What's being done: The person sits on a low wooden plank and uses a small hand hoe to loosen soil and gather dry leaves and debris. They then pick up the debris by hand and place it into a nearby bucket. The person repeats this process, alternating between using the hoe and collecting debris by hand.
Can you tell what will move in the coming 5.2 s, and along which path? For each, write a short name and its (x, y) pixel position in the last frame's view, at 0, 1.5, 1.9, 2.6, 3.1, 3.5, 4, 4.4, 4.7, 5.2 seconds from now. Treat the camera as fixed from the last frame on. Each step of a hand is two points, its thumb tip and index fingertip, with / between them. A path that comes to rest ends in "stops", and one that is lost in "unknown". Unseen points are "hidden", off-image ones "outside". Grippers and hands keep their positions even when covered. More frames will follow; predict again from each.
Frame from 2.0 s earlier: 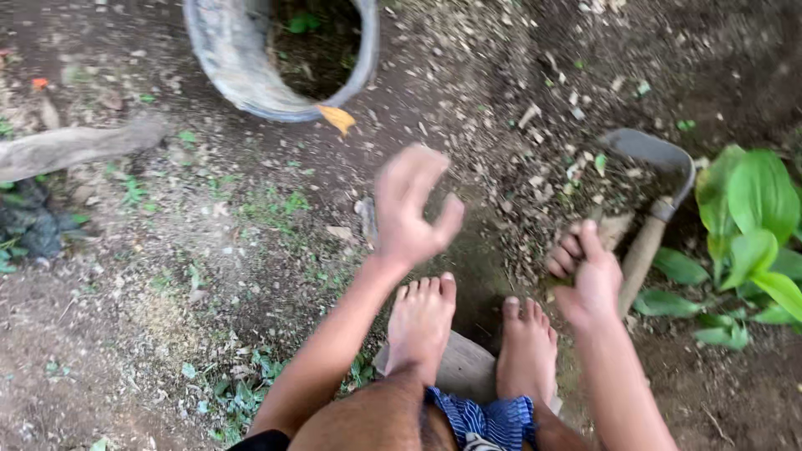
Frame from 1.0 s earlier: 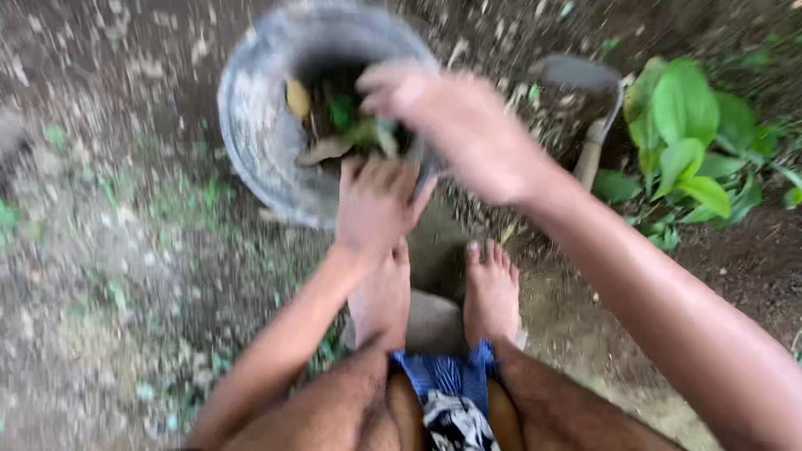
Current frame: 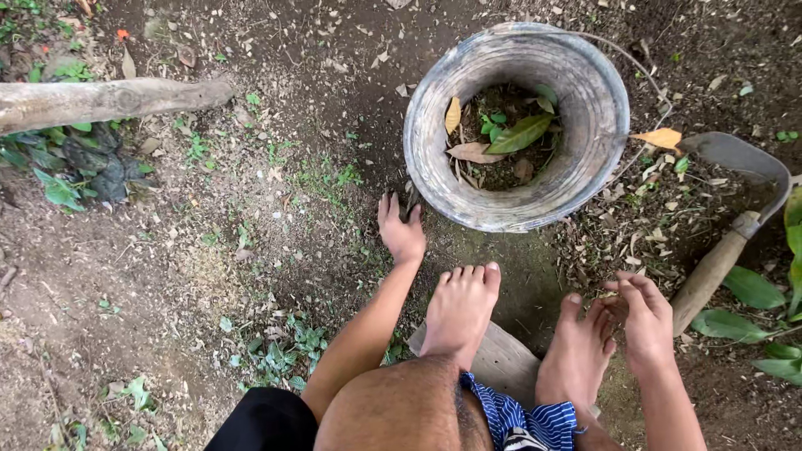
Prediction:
gray plastic bucket: (516, 127) (486, 165) (519, 165) stops
small hand hoe with wooden handle: (744, 227) (744, 227) (744, 227) (744, 227) (744, 227) (744, 227) (744, 227) (763, 262) (770, 259) (770, 259)
bunch of dry brown leaves: (409, 200) (522, 197) stops
left hand: (420, 194)/(390, 178) (490, 248)/(482, 208) (480, 310)/(484, 288) (464, 313)/(467, 289) (462, 302)/(465, 280) (479, 308)/(481, 291) (490, 307)/(493, 286) (545, 372)/(546, 353) (543, 361)/(548, 339) (565, 334)/(566, 315)
right hand: (624, 277)/(613, 268) (558, 358)/(571, 324) (562, 362)/(575, 326) (563, 369)/(572, 331) (557, 350)/(567, 322) (564, 362)/(575, 323) (565, 357)/(573, 321) (558, 359)/(575, 325) stops

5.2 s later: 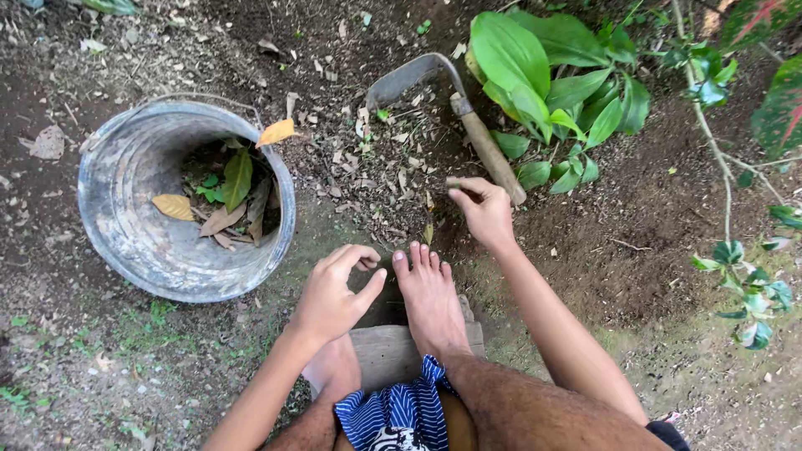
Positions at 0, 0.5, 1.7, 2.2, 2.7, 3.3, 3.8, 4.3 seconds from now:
small hand hoe with wooden handle: (461, 106) (461, 106) (453, 129) (430, 165) (506, 110) (487, 157) (470, 207) (517, 190)
handful of soil and twigs: hidden hidden hidden hidden hidden hidden (398, 181) (401, 151)
left hand: (381, 275)/(374, 260) (391, 270)/(381, 261) (401, 215)/(393, 170) (394, 215)/(311, 151) (388, 215)/(316, 154) (393, 201)/(332, 149) (413, 219)/(379, 180) (401, 200)/(385, 163)
right hand: (413, 290)/(401, 252) (432, 212)/(427, 197) (452, 176)/(469, 136) (436, 206)/(442, 177) (423, 289)/(409, 257) (481, 217)/(499, 179) (468, 247)/(476, 224) (509, 241)/(533, 195)

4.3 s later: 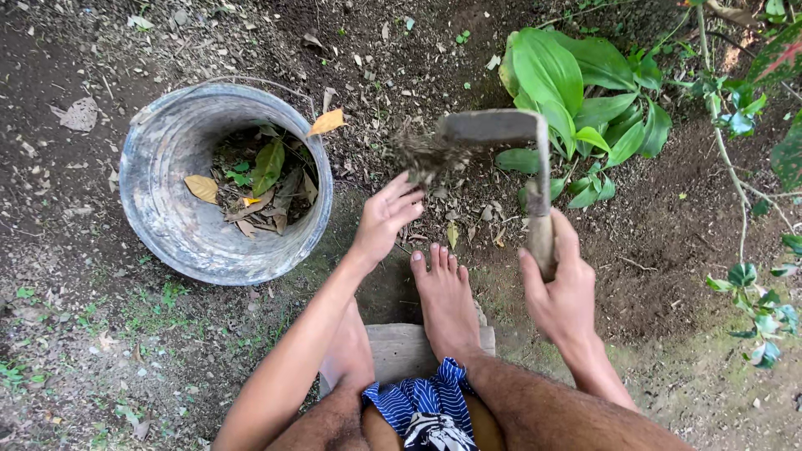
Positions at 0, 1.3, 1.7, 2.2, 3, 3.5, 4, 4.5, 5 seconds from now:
small hand hoe with wooden handle: (538, 203) (523, 146) stops
handful of soil and twigs: (429, 157) (508, 130) (245, 182) stops
handful of leaf debris and soil: hidden hidden hidden (428, 187) (424, 209) (435, 211) (403, 164) (445, 175) (370, 148)
left hand: (422, 204)/(408, 167) (420, 236)/(416, 222) (436, 228)/(423, 198) (406, 210)/(372, 153) (387, 183)/(409, 177) (372, 199)/(388, 188) (379, 213)/(364, 190) (378, 198)/(351, 167) (390, 218)/(377, 184)
right hand: (526, 252)/(553, 209) (498, 112)/(485, 122) (466, 207)/(480, 162) (453, 191)/(446, 138) (457, 194)/(445, 181) (442, 199)/(431, 184) (378, 163)/(404, 129) (435, 155)/(431, 147) (347, 154)/(343, 128)

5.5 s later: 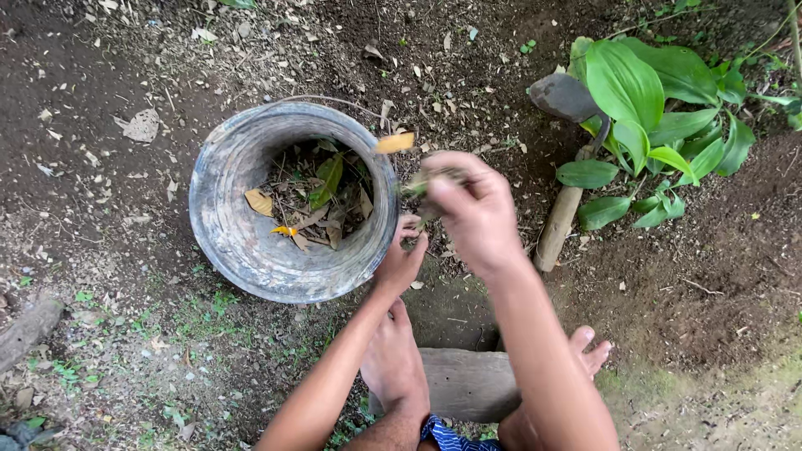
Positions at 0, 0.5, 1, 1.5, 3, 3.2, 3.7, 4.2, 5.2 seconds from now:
gray plastic bucket: (293, 202) (293, 202) (272, 203) (238, 192) stops
handful of leaf debris and soil: (426, 188) (301, 199) (301, 199) (301, 199) hidden hidden hidden hidden hidden
clump of soil and dry leaf bits: hidden hidden (399, 138) (484, 189) (266, 198) hidden hidden hidden hidden
handful of small weeds and soil: hidden hidden hidden hidden (484, 189) (489, 206) (524, 202) (504, 216) (509, 193)
left hand: (434, 230)/(422, 208) (426, 315)/(403, 245) (315, 286)/(321, 270) (278, 290)/(306, 278) (429, 288)/(421, 273) stops
right hand: (431, 177)/(425, 158) (449, 123)/(508, 92) (404, 168)/(394, 153) (521, 169)/(484, 162) (477, 200)/(466, 161) (475, 214)/(477, 188) (541, 185)/(527, 187) (495, 194)/(491, 193) (499, 189)/(496, 173)

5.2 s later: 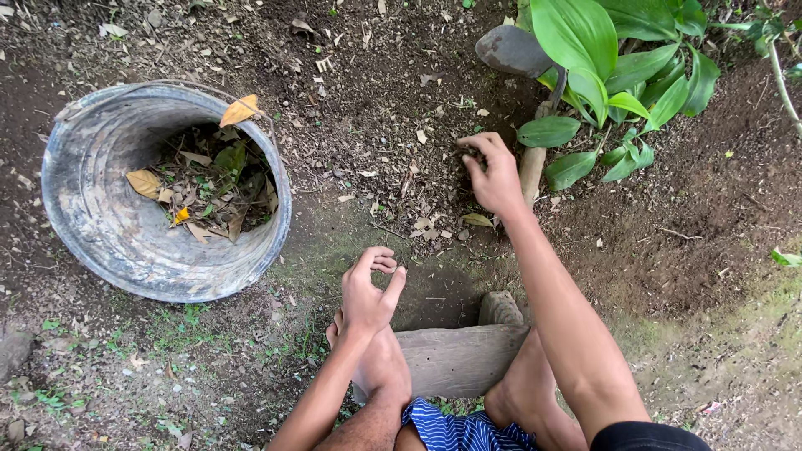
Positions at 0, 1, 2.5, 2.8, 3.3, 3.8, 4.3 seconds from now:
handful of small weeds and soil: (474, 157) (208, 194) hidden hidden hidden hidden hidden
yellowish leaf with debris: (476, 220) (476, 220) (438, 211) (419, 193) (312, 195) (191, 202) (191, 202)
left hand: (402, 269)/(393, 253) (387, 251)/(352, 213) (401, 220)/(396, 198) (379, 203)/(385, 191) (353, 208)/(374, 196) (365, 299)/(356, 276) (390, 273)/(384, 252)
right hand: (462, 154)/(456, 138) (396, 172)/(408, 137) (437, 205)/(441, 195) (413, 198)/(423, 175) (303, 208)/(292, 187) (524, 187)/(542, 173) (506, 173)/(522, 158)

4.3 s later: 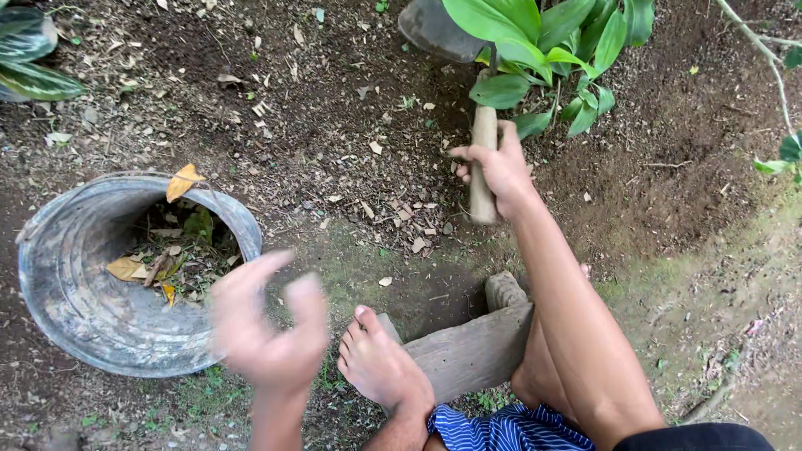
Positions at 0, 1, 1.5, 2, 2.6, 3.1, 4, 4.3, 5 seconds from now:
small hand hoe with wooden handle: (486, 90) (483, 139) (433, 170) (677, 187) (583, 214) stops
thin green stalk: hidden hidden (147, 299) (232, 262) (232, 262) (232, 262) hidden hidden hidden
left hand: (375, 278)/(363, 259) (394, 94)/(388, 117) (170, 310)/(183, 323) outside (440, 250)/(437, 245) (413, 264)/(411, 260) (398, 213)/(420, 208) (338, 201)/(373, 192) (94, 313)/(56, 325)
right hand: (467, 147)/(481, 127) (459, 188)/(485, 154) (422, 192)/(424, 196) (672, 211)/(677, 202) (521, 217)/(542, 190) (480, 186)/(485, 178) (445, 188)/(438, 178) (368, 234)/(342, 221) (308, 154)/(296, 137)

